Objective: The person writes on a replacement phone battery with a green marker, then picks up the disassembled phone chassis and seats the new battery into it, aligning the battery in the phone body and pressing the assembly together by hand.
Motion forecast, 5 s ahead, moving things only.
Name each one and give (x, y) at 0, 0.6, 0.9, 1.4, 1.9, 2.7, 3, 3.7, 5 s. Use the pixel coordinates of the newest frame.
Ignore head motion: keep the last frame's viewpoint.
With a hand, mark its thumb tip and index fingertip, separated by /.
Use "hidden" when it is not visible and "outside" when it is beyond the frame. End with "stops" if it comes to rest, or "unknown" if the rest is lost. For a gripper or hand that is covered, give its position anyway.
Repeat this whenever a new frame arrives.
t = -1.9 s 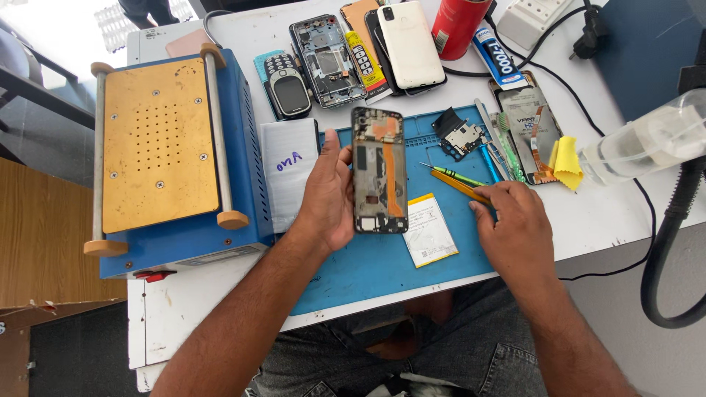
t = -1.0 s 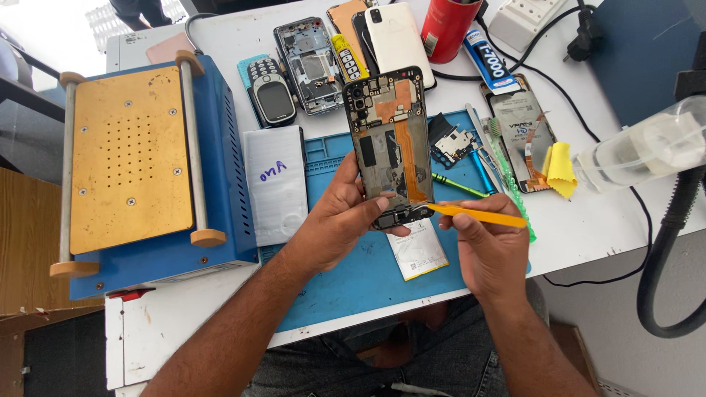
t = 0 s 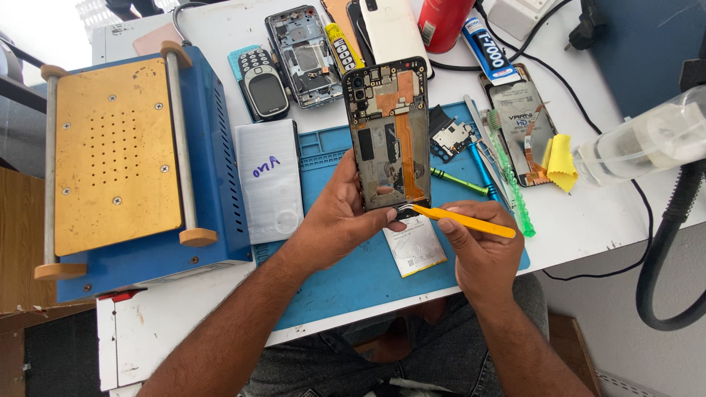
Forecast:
disassembled phone chassis: (389, 140) (343, 111) (348, 110) (351, 109) (365, 119) (369, 126) (368, 124) (367, 128) (393, 160)
white and yellow phone battery: (415, 246) (415, 246) (415, 246) (406, 230) (470, 178) (376, 135) (375, 136) (371, 138) (394, 173)
yellow curved tweezers: (461, 218) (478, 218) (455, 213) (468, 223) stops
left hand: (390, 214)/(374, 136) (365, 179)/(333, 120) (368, 176)/(336, 115) (370, 177)/(338, 117) (378, 185)/(360, 124) (360, 176)/(359, 128) (365, 180)/(358, 126) (364, 166)/(364, 132) (384, 195)/(382, 173)
right hand: (446, 224)/(457, 214) (463, 222)/(484, 237) (453, 219)/(476, 224) (411, 249)/(423, 205) (489, 169)/(472, 155) (395, 149)/(399, 112) (394, 148)/(400, 113) (388, 151)/(399, 120) (431, 132)/(419, 113)

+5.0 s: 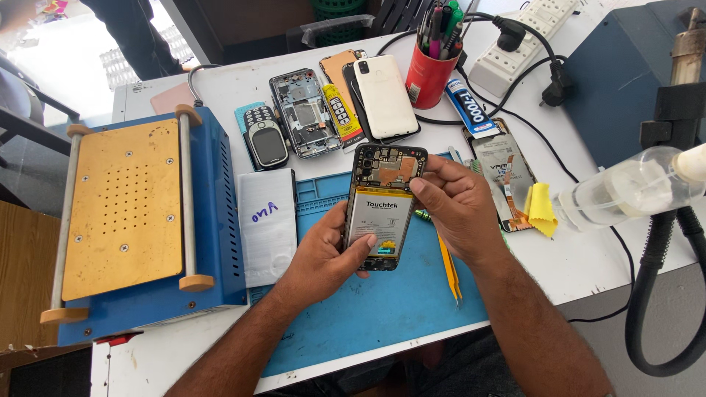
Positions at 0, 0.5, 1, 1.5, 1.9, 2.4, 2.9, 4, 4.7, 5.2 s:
disassembled phone chassis: (383, 206) (385, 209) (382, 207) (371, 194) (379, 205) (377, 200) (340, 187) (317, 199) stops
white and yellow phone battery: (379, 223) (382, 225) (380, 221) (372, 212) (376, 220) (376, 219) (397, 199) (445, 245) (444, 258) (419, 259)
left hand: (374, 239)/(373, 217) (376, 241)/(375, 217) (375, 236)/(373, 213) (370, 232)/(366, 206) (348, 220)/(373, 213) (345, 217)/(370, 211) (318, 197)/(336, 186) (373, 246)/(380, 247) (376, 258)/(385, 261) (366, 238)/(368, 245)
right hand: (416, 182)/(406, 164) (417, 186)/(412, 167) (418, 182)/(413, 156) (401, 198)/(406, 176) (416, 185)/(412, 183) (407, 189)/(411, 184) (422, 184)/(441, 148) (493, 220)/(424, 233) (509, 244)/(428, 254) (452, 288)/(404, 247)

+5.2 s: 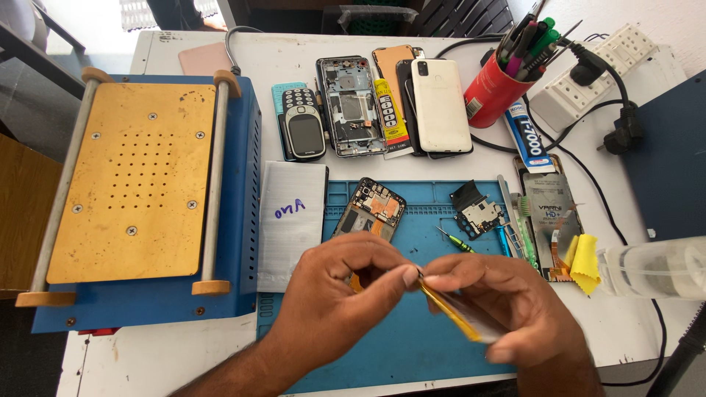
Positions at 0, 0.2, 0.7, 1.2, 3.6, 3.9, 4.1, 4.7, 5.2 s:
white and yellow phone battery: (463, 312) (440, 301) (458, 320) (458, 312) hidden hidden hidden (435, 268) (428, 266)
left hand: (409, 278)/(407, 283) (397, 257)/(399, 264) (403, 277)/(406, 273) (399, 280)/(404, 269) (342, 229)/(327, 212) (342, 229)/(328, 211) (347, 224)/(337, 207) (388, 245)/(387, 249) (386, 233)/(381, 247)
right hand: (498, 355)/(440, 289) (437, 350)/(421, 275) (480, 358)/(447, 291) (477, 351)/(446, 286) unknown

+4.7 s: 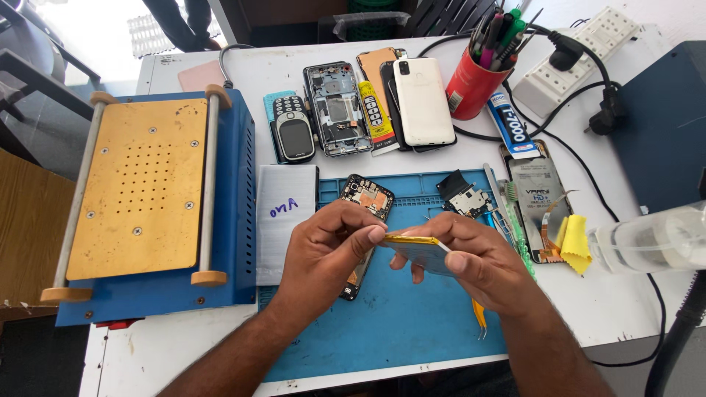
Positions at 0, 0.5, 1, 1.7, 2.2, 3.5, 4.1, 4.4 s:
disassembled phone chassis: (363, 215) (363, 215) (363, 215) (363, 215) (363, 215) (367, 212) (350, 199) (348, 197)
white and yellow phone battery: (421, 251) (417, 251) (426, 240) (428, 235) (428, 236) (450, 182) (391, 181) (389, 181)
left hand: (376, 232)/(376, 237) (375, 222)/(373, 237) (371, 216)/(381, 226) (359, 206)/(364, 189) (378, 220)/(384, 223) (354, 202)/(343, 180) (332, 180)/(332, 167) (336, 181)/(330, 163)
right hand: (456, 252)/(410, 242) (449, 242)/(407, 241) (450, 216)/(410, 222) (453, 213)/(414, 216) (450, 214)/(413, 218) (467, 178)/(464, 151) (403, 175)/(406, 159) (402, 181)/(409, 162)

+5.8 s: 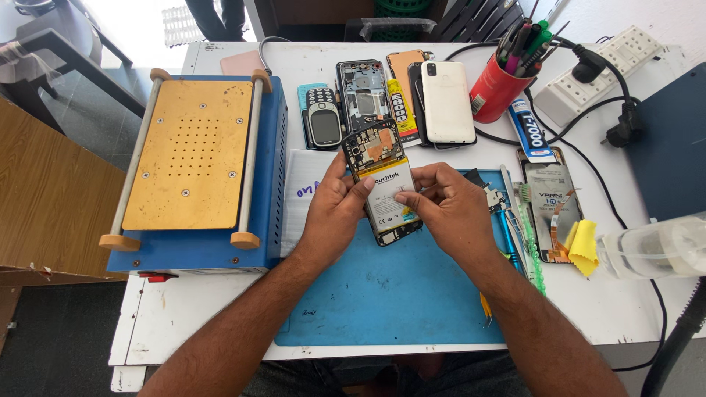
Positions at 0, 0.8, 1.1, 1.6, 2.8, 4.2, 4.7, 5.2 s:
disassembled phone chassis: (382, 183) (379, 183) (378, 186) (379, 185) (389, 208) (389, 219) stops
white and yellow phone battery: (388, 196) (385, 196) (385, 200) (384, 201) (388, 222) (386, 235) stops
left hand: (370, 179)/(361, 142) (369, 178)/(365, 148) (363, 172)/(371, 154) (346, 167)/(371, 161) (389, 198)/(383, 166) (391, 211)/(375, 157) (390, 208)/(377, 155) (391, 216)/(377, 162)
right hand: (399, 197)/(409, 183) (395, 202)/(406, 172) (398, 199)/(408, 181) (400, 196)/(408, 185) (415, 187)/(419, 156) (420, 192)/(420, 170) (429, 186)/(419, 161) (419, 202)/(421, 168)

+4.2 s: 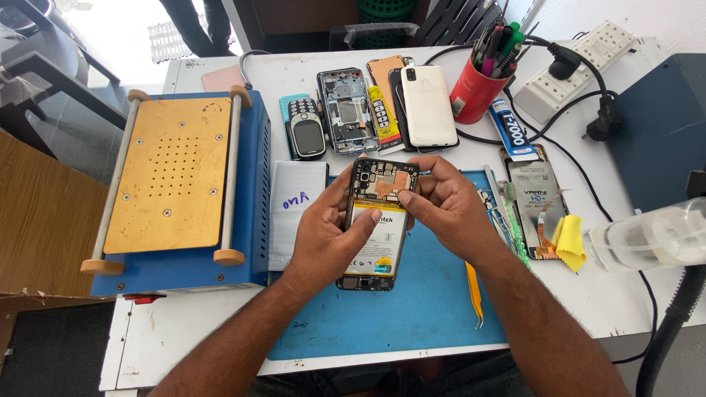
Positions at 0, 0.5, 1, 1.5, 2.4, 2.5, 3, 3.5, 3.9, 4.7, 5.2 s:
disassembled phone chassis: (376, 224) (375, 222) (377, 225) (378, 224) (398, 227) (400, 228) (391, 228) (387, 233) (383, 232) (390, 230) (390, 232)
white and yellow phone battery: (374, 239) (374, 236) (376, 241) (376, 239) (384, 243) (385, 244) (390, 247) (386, 253) stops
left hand: (377, 216)/(359, 163) (376, 213)/(360, 161) (377, 221)/(361, 168) (377, 221)/(361, 170) (384, 246)/(378, 223) (386, 247)/(381, 222) (387, 250)/(372, 196) (382, 237)/(356, 169) (373, 230)/(352, 165) (385, 234)/(373, 167) (385, 234)/(373, 170)
right hand: (405, 195)/(405, 173) (413, 188)/(403, 164) (405, 205)/(406, 171) (407, 207)/(407, 173) (410, 243)/(412, 207) (410, 236)/(410, 204) (422, 235)/(410, 193) (428, 230)/(418, 182) (432, 225)/(414, 182) (421, 224)/(412, 194) (423, 218)/(410, 196)

